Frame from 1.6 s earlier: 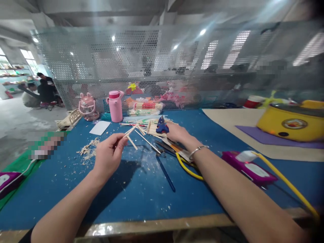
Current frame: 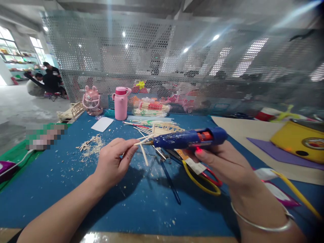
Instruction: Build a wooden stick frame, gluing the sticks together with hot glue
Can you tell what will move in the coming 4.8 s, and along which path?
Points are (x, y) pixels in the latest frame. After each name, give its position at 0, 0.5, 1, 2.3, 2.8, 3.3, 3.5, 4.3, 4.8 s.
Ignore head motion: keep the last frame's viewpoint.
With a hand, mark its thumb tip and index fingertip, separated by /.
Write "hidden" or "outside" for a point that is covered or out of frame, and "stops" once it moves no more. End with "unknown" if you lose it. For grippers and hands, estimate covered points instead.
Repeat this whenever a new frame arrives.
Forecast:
wooden stick frame: (142, 144) (141, 143) (136, 177) (142, 183) (137, 166) (127, 144) stops
blue hot glue gun: (191, 140) (193, 137) (191, 142) (150, 153) (175, 128) (170, 138) (171, 139) (176, 143) (176, 143)
left hand: (135, 147)/(141, 143) (134, 147)/(140, 141) (130, 143)/(135, 145) (133, 152)/(139, 156) (133, 141)/(138, 147) (132, 152)/(134, 155) (133, 157)/(134, 162) (133, 156)/(135, 161) (133, 156)/(136, 159)
right hand: (194, 151)/(184, 151) (193, 149)/(183, 146) (185, 151)/(180, 133) (160, 156)/(151, 149) (176, 133)/(173, 122) (171, 141)/(167, 129) (167, 143)/(164, 135) (141, 165)/(143, 168) (140, 163)/(144, 168)

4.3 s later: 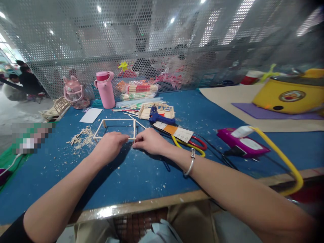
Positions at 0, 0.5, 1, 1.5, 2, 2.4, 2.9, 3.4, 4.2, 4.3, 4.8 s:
wooden stick frame: (117, 130) (117, 129) (117, 130) (118, 132) (118, 132) (118, 132) (124, 132) stops
left hand: (124, 140)/(128, 144) (124, 140)/(128, 142) (124, 140)/(129, 142) (82, 117)/(84, 115) (96, 126)/(95, 125) (115, 117)/(112, 108) (125, 124)/(119, 116) (138, 130)/(130, 118) (136, 130)/(129, 118) unknown
right hand: (133, 146)/(136, 148) (132, 145)/(136, 148) (137, 144)/(137, 144) (142, 127)/(139, 129) (140, 123)/(139, 128) (147, 116)/(146, 122) (145, 118)/(144, 124) (148, 119)/(144, 123) (140, 146)/(143, 148) stops

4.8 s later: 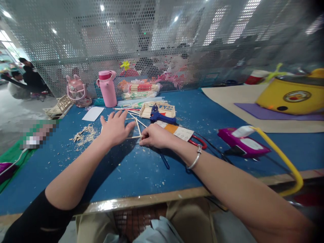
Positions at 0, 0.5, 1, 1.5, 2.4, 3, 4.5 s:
wooden stick frame: (123, 130) (121, 130) (120, 130) (125, 128) (115, 114) (132, 111) (112, 104)
blue hot glue gun: (160, 117) (160, 117) (160, 117) (160, 117) (160, 117) (160, 117) (166, 101)
left hand: (135, 123)/(129, 115) (139, 134)/(136, 139) (139, 134)/(135, 139) (126, 122)/(124, 128) (126, 115)/(124, 118) (108, 115)/(113, 112) (108, 119)/(110, 120)
right hand: (141, 143)/(144, 145) (142, 144)/(144, 145) (142, 144)/(144, 145) (151, 126)/(150, 125) (134, 131)/(132, 128) (144, 121)/(147, 128) (162, 105)/(165, 103)

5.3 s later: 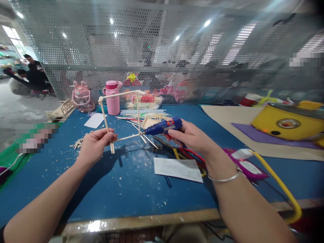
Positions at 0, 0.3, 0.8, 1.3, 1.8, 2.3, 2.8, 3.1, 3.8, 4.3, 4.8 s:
wooden stick frame: (124, 118) (124, 119) (123, 118) (123, 118) (133, 125) (136, 148) (118, 136) (118, 148) (114, 150) stops
blue hot glue gun: (165, 127) (165, 126) (167, 126) (167, 126) (166, 119) (160, 125) (158, 124) (163, 127) stops
translucent glue stick: hidden hidden hidden hidden hidden hidden hidden hidden (134, 106) (139, 112) (158, 103)
left hand: (116, 132)/(114, 131) (116, 132)/(114, 131) (116, 132)/(114, 131) (116, 132)/(114, 131) (116, 137)/(117, 136) (115, 143)/(119, 143) (111, 143)/(109, 146) (112, 154)/(109, 152) (103, 150)/(100, 145) (102, 149)/(101, 145) (99, 141)/(99, 139)
right hand: (166, 131)/(169, 132) (166, 131)/(169, 131) (168, 131)/(167, 128) (168, 131)/(166, 128) (167, 125)/(166, 116) (164, 129)/(162, 118) (161, 122)/(159, 124) (152, 114)/(151, 117) (144, 107)/(143, 108) (151, 113)/(148, 112) (151, 80)/(152, 93)

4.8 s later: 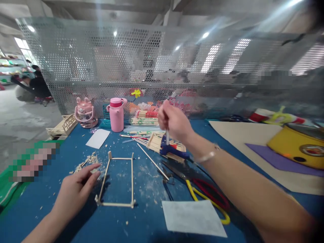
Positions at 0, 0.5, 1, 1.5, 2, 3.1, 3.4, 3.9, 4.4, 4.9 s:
blue hot glue gun: (172, 150) (164, 145) (174, 137) (163, 162) (149, 165) (161, 171) (161, 170) (164, 163) (170, 162) (180, 140)
translucent glue stick: (168, 132) (215, 169) (226, 167) (206, 174) (176, 185) (209, 196) (206, 193) (242, 211) (242, 190) (226, 149)
left hand: (100, 174)/(100, 166) outside outside (177, 204)/(185, 188) (169, 200)/(169, 191) (179, 214)/(182, 215) (181, 212)/(182, 215) (183, 206)/(179, 207) outside/(154, 189) (108, 198)/(107, 195)
right hand: (160, 107)/(161, 120) (168, 156)/(168, 152) (176, 146)/(178, 141) (170, 196)/(167, 180) (185, 194)/(170, 176) (208, 194)/(195, 181) (202, 190)/(192, 173) (203, 230)/(206, 237) (179, 177)/(174, 176) (184, 141)/(181, 147)

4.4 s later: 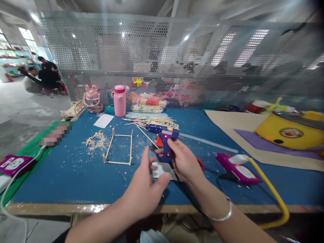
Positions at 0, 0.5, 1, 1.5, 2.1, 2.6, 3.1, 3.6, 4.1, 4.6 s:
wooden stick frame: (119, 148) (124, 146) (122, 131) (129, 141) (128, 143) (130, 142) (122, 137) (121, 141) (120, 137) (115, 127)
blue hot glue gun: (164, 136) (174, 122) (178, 127) (181, 125) (177, 127) (177, 126) (179, 125) (171, 130) (175, 127) (168, 113)
translucent glue stick: (208, 142) (206, 122) (205, 123) (207, 122) (204, 125) (201, 127) (204, 122) (226, 133) (232, 135) (167, 132)
left hand: (164, 172)/(149, 149) (114, 157)/(114, 156) (115, 131)/(113, 135) (104, 133)/(111, 131) (109, 133)/(108, 141) (117, 149)/(123, 148) (110, 133)/(111, 135) (109, 138)/(113, 138) (106, 135)/(110, 135) (100, 129)/(103, 128)
right hand: (166, 138)/(164, 141) (176, 119)/(173, 123) (179, 125)/(175, 130) (185, 124)/(177, 129) (180, 125)/(173, 129) (180, 124)/(175, 132) (184, 124)/(174, 131) (174, 135)/(171, 140) (176, 133)/(174, 132) (173, 117)/(170, 111)

